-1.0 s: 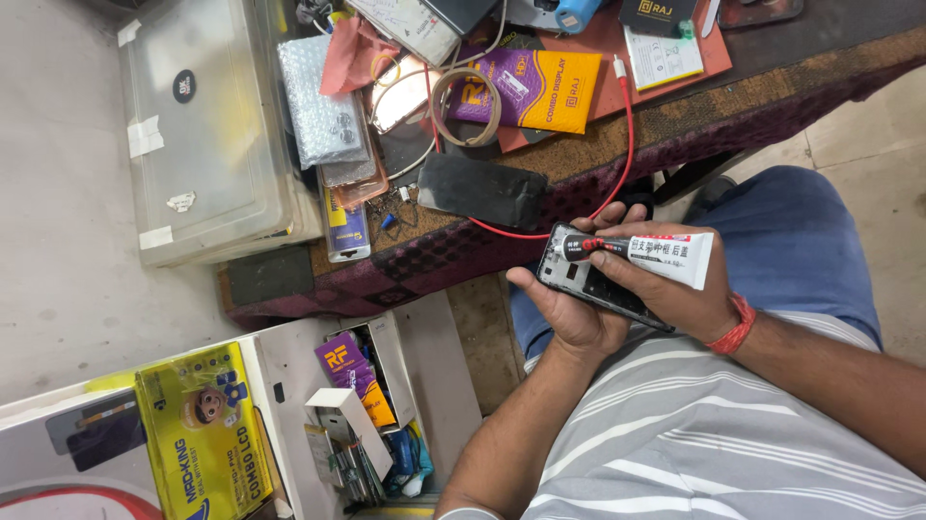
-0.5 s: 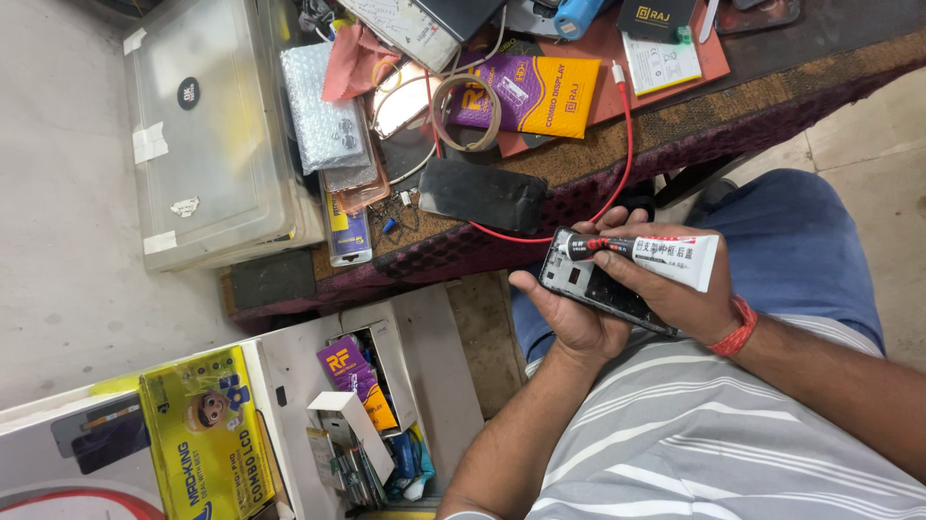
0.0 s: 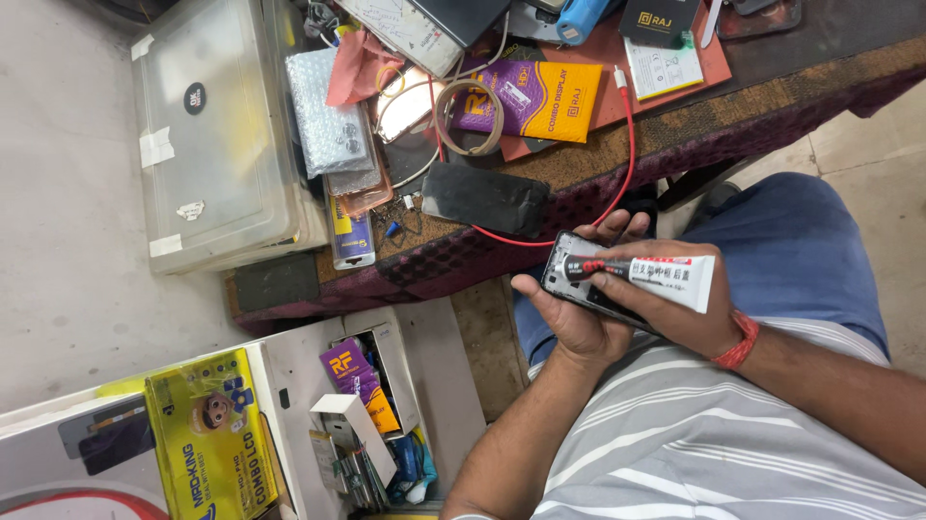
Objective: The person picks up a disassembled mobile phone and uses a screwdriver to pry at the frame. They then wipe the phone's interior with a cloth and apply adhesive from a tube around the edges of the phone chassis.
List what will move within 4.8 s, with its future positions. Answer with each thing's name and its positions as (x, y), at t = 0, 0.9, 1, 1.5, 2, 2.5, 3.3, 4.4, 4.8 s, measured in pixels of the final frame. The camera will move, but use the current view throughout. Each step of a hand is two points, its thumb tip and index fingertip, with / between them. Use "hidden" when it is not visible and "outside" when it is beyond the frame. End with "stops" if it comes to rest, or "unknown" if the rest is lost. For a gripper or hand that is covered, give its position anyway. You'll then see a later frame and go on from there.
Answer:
disassembled phone chassis: (605, 292) (613, 289) (615, 290) (615, 289) (612, 286) (662, 280) (652, 258) stops
white adhesive tube: (647, 276) (656, 254) (659, 253) (660, 251) (689, 245) (767, 205) (700, 342) (695, 332) (686, 342)
left hand: (511, 286)/(592, 226) (515, 284)/(590, 221) (515, 283)/(590, 219) (514, 281)/(584, 217) (511, 273)/(574, 216) (522, 267)/(626, 230) (517, 267)/(605, 251) stops
right hand: (603, 282)/(597, 259) (610, 255)/(610, 235) (611, 254)/(611, 236) (613, 252)/(614, 233) (642, 241)/(643, 225) (730, 204)/(725, 187) (637, 338)/(643, 322) (634, 332)/(639, 316) (635, 334)/(640, 315)

